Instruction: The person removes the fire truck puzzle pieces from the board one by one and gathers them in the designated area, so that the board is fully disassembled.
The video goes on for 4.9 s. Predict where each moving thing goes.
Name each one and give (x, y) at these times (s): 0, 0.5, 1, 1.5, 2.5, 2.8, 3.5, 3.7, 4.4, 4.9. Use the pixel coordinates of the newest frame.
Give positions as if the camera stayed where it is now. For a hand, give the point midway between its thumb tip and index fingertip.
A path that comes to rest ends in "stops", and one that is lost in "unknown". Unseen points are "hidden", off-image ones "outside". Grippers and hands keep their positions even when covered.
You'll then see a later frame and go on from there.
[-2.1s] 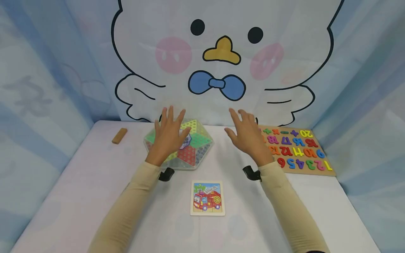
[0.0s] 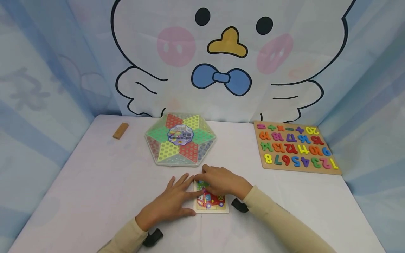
puzzle corner piece with green tree and sky: (201, 184) (201, 184) (201, 183) (201, 182) (233, 174) stops
right hand: (201, 185) (201, 185) (202, 182) (201, 183) (232, 174) (231, 172) (231, 172) (231, 173) (216, 174) (209, 185)

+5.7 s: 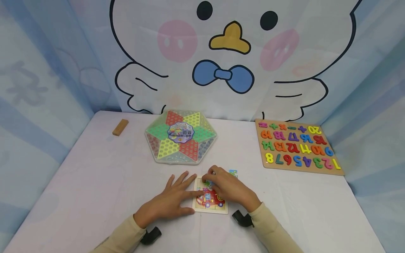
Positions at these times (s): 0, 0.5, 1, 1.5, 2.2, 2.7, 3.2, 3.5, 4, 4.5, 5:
puzzle edge piece with treetop and ladder section: (209, 184) (210, 183) (210, 182) (211, 180) (244, 173) stops
right hand: (208, 183) (209, 182) (208, 183) (211, 179) (246, 173) (245, 172) (245, 173) (245, 173) (219, 176) (217, 184) (217, 184)

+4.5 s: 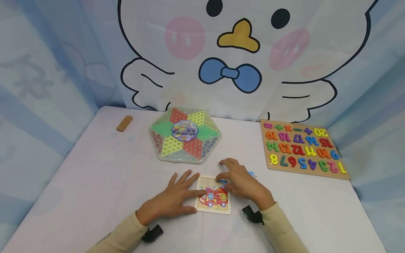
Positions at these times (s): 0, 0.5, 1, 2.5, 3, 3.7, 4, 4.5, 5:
puzzle corner piece with ladder tip and sky: (223, 183) (223, 182) (224, 182) (264, 176) stops
right hand: (221, 184) (221, 184) (221, 183) (263, 176) (261, 174) (260, 174) (260, 175) (252, 165) (209, 185)

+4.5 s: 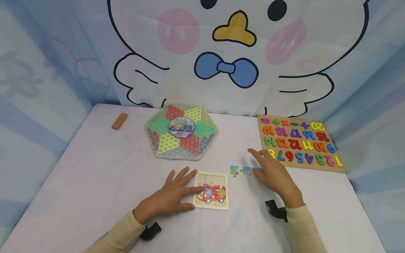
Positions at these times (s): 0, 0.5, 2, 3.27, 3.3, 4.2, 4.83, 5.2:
puzzle edge piece with fire truck windshield: (201, 189) (201, 189) (201, 189) (202, 188) (202, 188) (215, 173) (236, 186) (234, 184)
right hand: (249, 161) (207, 182) (201, 187) (201, 187) (201, 187) (213, 172) (236, 183) (235, 182)

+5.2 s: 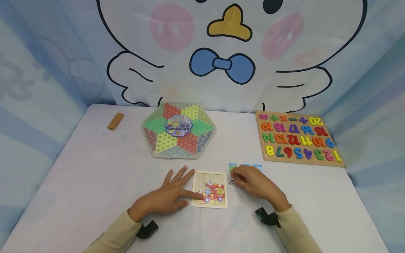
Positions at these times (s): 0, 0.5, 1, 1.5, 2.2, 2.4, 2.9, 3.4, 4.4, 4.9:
right hand: (234, 180) (234, 181) (234, 179) (234, 179) (233, 179) (233, 179) (223, 170) (210, 187) stops

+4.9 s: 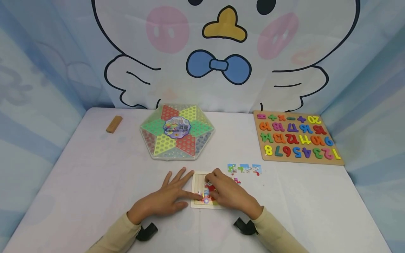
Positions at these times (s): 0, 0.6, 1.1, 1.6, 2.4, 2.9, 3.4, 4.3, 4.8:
puzzle piece with red fire truck body: (209, 188) (209, 188) (208, 188) (208, 190) (208, 187) (239, 170) (247, 181) stops
right hand: (209, 187) (208, 188) (206, 188) (205, 188) (206, 187) (235, 171) (245, 181) stops

